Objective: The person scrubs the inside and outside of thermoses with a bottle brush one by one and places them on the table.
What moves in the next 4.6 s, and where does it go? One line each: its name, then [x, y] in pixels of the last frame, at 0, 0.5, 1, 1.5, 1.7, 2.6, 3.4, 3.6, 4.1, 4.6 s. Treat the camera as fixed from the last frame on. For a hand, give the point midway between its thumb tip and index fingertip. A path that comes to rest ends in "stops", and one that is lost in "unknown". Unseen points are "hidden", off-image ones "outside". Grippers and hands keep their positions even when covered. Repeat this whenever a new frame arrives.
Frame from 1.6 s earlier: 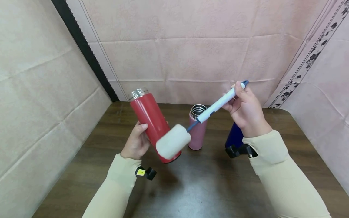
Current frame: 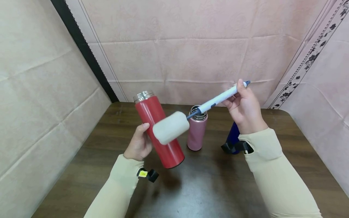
red thermos: [158, 125] [153, 124] [160, 128] [170, 135] [169, 135] [156, 125] [170, 134] [170, 134] [159, 126] [155, 125]
bottle brush with white sponge head and blue handle: [204, 108] [206, 130] [207, 108] [208, 91] [206, 94] [211, 129] [212, 101] [208, 100] [207, 115] [208, 123]
left hand: [152, 121] [146, 114] [154, 118] [162, 124] [162, 124] [148, 114] [161, 121] [163, 120] [152, 115] [149, 113]
right hand: [237, 82] [233, 97] [242, 79] [249, 71] [246, 74] [240, 95] [251, 81] [248, 79] [239, 88] [238, 92]

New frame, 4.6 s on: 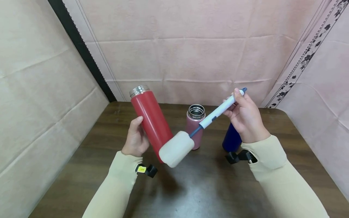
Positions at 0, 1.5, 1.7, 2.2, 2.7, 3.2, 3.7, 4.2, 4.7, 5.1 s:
red thermos: [153, 124] [156, 125] [151, 121] [158, 125] [168, 135] [164, 132] [153, 122] [166, 133] [173, 137] [158, 126]
bottle brush with white sponge head and blue handle: [206, 122] [204, 115] [205, 121] [206, 112] [205, 95] [203, 106] [208, 125] [207, 101] [205, 98] [207, 114]
left hand: [147, 113] [148, 114] [145, 112] [149, 114] [161, 123] [155, 118] [145, 111] [157, 119] [164, 123] [148, 113]
right hand: [235, 91] [236, 88] [235, 92] [239, 87] [243, 77] [236, 83] [234, 95] [241, 82] [240, 81] [237, 89]

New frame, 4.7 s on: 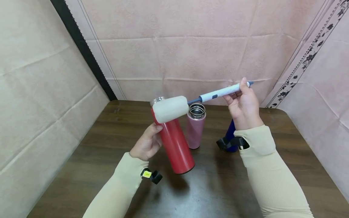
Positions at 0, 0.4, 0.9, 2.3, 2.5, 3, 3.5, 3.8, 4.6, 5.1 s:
red thermos: [172, 136] [158, 125] [148, 119] [145, 117] [144, 117] [144, 117] [146, 118] [148, 119] [150, 124] [150, 124]
bottle brush with white sponge head and blue handle: [206, 97] [207, 114] [209, 123] [216, 124] [222, 121] [229, 119] [235, 117] [239, 114] [252, 103] [255, 96]
left hand: [164, 122] [148, 112] [136, 106] [132, 105] [133, 106] [133, 108] [140, 112] [143, 116] [147, 120] [148, 120]
right hand: [241, 81] [238, 89] [239, 97] [251, 100] [257, 100] [266, 100] [278, 98] [284, 95] [305, 82] [311, 74]

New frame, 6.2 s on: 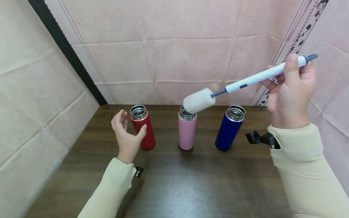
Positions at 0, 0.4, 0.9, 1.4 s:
bottle brush with white sponge head and blue handle: [244, 83] [242, 82] [236, 81] [228, 79]
left hand: [134, 117] [156, 123] [177, 126] [184, 126]
right hand: [291, 57] [287, 56] [274, 53] [259, 48]

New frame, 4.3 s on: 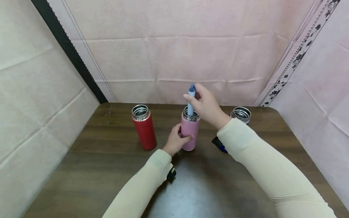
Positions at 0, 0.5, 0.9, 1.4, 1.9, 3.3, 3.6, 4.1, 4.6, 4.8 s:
pink thermos: [190, 129] [189, 128] [189, 128] [186, 131] [188, 133] [193, 134] [188, 137] [188, 135] [189, 134] [193, 133]
bottle brush with white sponge head and blue handle: [190, 108] [192, 110] [200, 110] [207, 109] [218, 108] [209, 120] [214, 119] [219, 115] [215, 118] [210, 121]
left hand: [189, 129] [188, 129] [186, 130] [183, 133] [185, 136] [189, 139] [184, 142] [183, 142] [186, 140] [188, 140]
right hand: [188, 94] [188, 100] [201, 94] [225, 83] [245, 75] [225, 97] [241, 91] [256, 86] [249, 91] [233, 98]

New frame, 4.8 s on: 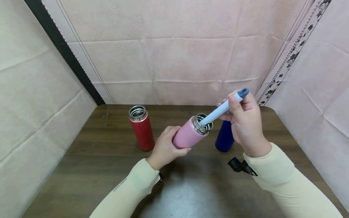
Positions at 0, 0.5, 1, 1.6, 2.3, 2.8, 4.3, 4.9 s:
pink thermos: [190, 133] [192, 132] [187, 134] [188, 136] [193, 134] [188, 136] [186, 139] [186, 138]
bottle brush with white sponge head and blue handle: [206, 121] [207, 120] [216, 113] [216, 114] [207, 119] [212, 114] [236, 102] [238, 101]
left hand: [186, 140] [187, 139] [183, 140] [185, 141] [188, 140] [184, 141] stops
right hand: [228, 97] [219, 101] [244, 86] [247, 87] [215, 103] [237, 83] [282, 66] [280, 66]

